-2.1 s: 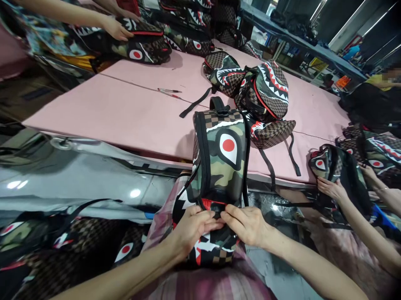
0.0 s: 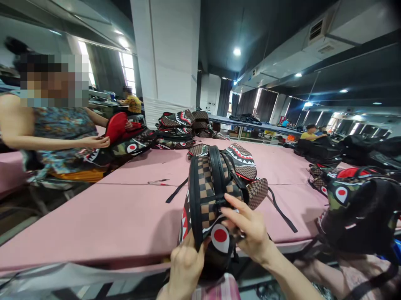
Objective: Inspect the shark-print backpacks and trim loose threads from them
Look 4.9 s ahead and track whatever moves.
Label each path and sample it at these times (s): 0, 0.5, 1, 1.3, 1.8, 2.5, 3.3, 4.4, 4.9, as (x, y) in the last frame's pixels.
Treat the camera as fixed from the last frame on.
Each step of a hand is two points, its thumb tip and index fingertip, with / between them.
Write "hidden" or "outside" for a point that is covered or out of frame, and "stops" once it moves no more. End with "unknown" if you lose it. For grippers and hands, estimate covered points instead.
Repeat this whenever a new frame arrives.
shark-print checkered camo backpack: (210, 212) (209, 214) (198, 218) (199, 211) (202, 209) (197, 213) (188, 223) (202, 219) (207, 231)
small black thread snips: (241, 208) (251, 183) (251, 172) (246, 177) (234, 165) (242, 164) hidden (232, 206) (256, 210)
right hand: (236, 219)/(228, 209) (241, 178)/(241, 181) (242, 167)/(243, 170) (238, 174)/(239, 179) (234, 172)/(231, 163) (227, 165)/(226, 172) (195, 168)/(199, 174) (218, 211)/(215, 211) (240, 194)/(235, 191)

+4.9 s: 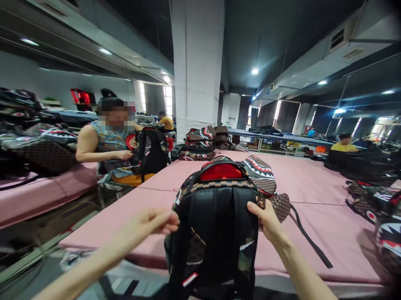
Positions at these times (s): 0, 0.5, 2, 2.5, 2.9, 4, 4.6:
shark-print checkered camo backpack: (214, 235) (212, 276) (208, 261) (212, 261) (212, 252) (212, 260) (216, 258)
small black thread snips: (260, 218) (291, 225) (247, 258) (251, 259) (248, 259) outside (258, 296)
left hand: (178, 206)/(181, 217) (185, 197)/(208, 209) (194, 274)/(197, 273) (195, 276)/(197, 275) (203, 279)/(204, 265) outside (235, 296)/outside
right hand: (247, 203)/(244, 199) (262, 223)/(256, 216) (239, 255)/(245, 267) (241, 259)/(248, 270) (240, 256)/(246, 270) outside outside/(259, 288)

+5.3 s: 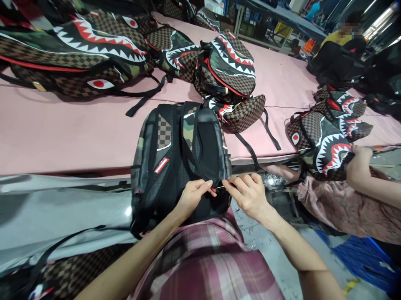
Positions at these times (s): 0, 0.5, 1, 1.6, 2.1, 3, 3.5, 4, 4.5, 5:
shark-print checkered camo backpack: (180, 165) (180, 166) (179, 164) (179, 167) (180, 166) (180, 167) (181, 169) (184, 145) (192, 128) (193, 132)
small black thread snips: (222, 187) (223, 186) (231, 187) (240, 184) (244, 183) (262, 177) (202, 157) (215, 140) (226, 126) (224, 118)
left hand: (212, 182)/(215, 193) (211, 182)/(214, 190) (204, 174)/(207, 175) (213, 174)/(213, 177) (216, 175)/(214, 179) (214, 177)/(213, 181) (218, 180)/(210, 192) (169, 88)/(170, 90) (201, 78)/(207, 87) (214, 109)/(215, 115)
right hand: (229, 186)/(223, 181) (230, 185)/(226, 181) (220, 190)/(222, 189) (237, 188)/(238, 183) (239, 187)/(240, 182) (253, 178)/(253, 183) (193, 160)/(199, 141) (225, 112)/(220, 116) (217, 124)/(216, 120) (225, 118)/(225, 118)

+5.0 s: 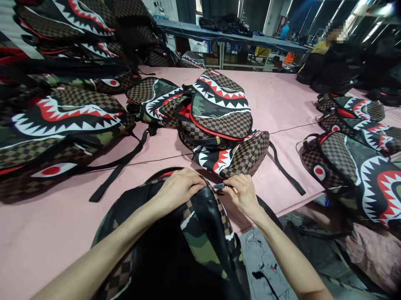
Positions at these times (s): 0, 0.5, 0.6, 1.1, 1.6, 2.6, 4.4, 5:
shark-print checkered camo backpack: (170, 246) (172, 245) (171, 245) (173, 244) (173, 244) (164, 255) (157, 294) (159, 295)
left hand: (203, 183)/(206, 187) (202, 185)/(206, 187) (202, 185)/(206, 188) (203, 184)/(207, 185) (201, 185)/(206, 185) (172, 157)/(179, 156) outside (47, 210)/(67, 204)
right hand: (222, 187)/(223, 185) (219, 186)/(219, 183) (218, 185)/(218, 181) (218, 185)/(218, 181) (218, 183)/(218, 180) (209, 168)/(210, 169) (228, 187)/(221, 195) (229, 188)/(221, 197)

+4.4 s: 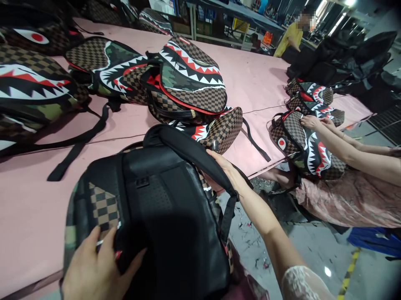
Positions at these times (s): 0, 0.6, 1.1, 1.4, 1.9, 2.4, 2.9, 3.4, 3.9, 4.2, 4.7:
shark-print checkered camo backpack: (150, 225) (152, 229) (159, 239) (168, 240) (138, 259) (148, 274) (151, 285) (152, 286) (149, 279) (145, 285) (143, 291)
small black thread snips: hidden hidden hidden hidden hidden (237, 208) (230, 214) (232, 211) (245, 219) (223, 252) (255, 246)
left hand: (140, 261)/(120, 231) (9, 172)/(31, 170) (16, 175)/(45, 175) unknown
right hand: (206, 152)/(199, 158) (206, 154)/(200, 160) (205, 157)/(200, 158) (203, 157)/(197, 161) (201, 156)/(190, 166) (239, 214)/(236, 205) (237, 217)/(234, 212) (236, 216)/(232, 212) (235, 227)/(231, 210) (216, 254)/(210, 239) (251, 246)/(243, 235)

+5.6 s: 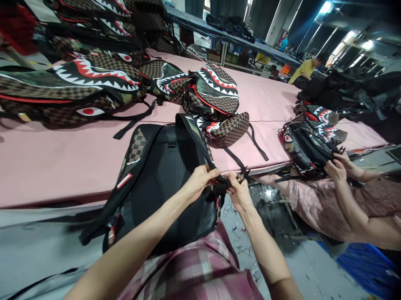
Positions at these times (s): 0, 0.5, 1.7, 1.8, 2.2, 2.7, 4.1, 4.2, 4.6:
small black thread snips: (243, 175) (237, 172) (227, 194) (235, 187) (227, 198) (236, 181) (243, 174) (240, 177) (228, 184)
left hand: (223, 171)/(220, 172) (218, 165)/(215, 170) (215, 177)/(216, 169) (214, 177)/(216, 169) (221, 176)/(219, 171) (224, 172)/(218, 176) (224, 167)/(218, 178) stops
right hand: (231, 174)/(231, 181) (224, 172)/(224, 180) (228, 195)/(227, 193) (235, 189)/(233, 188) (217, 193)/(219, 180) (226, 183)/(221, 192) (232, 172)/(232, 176) (233, 178)/(234, 172) (231, 187)/(231, 184)

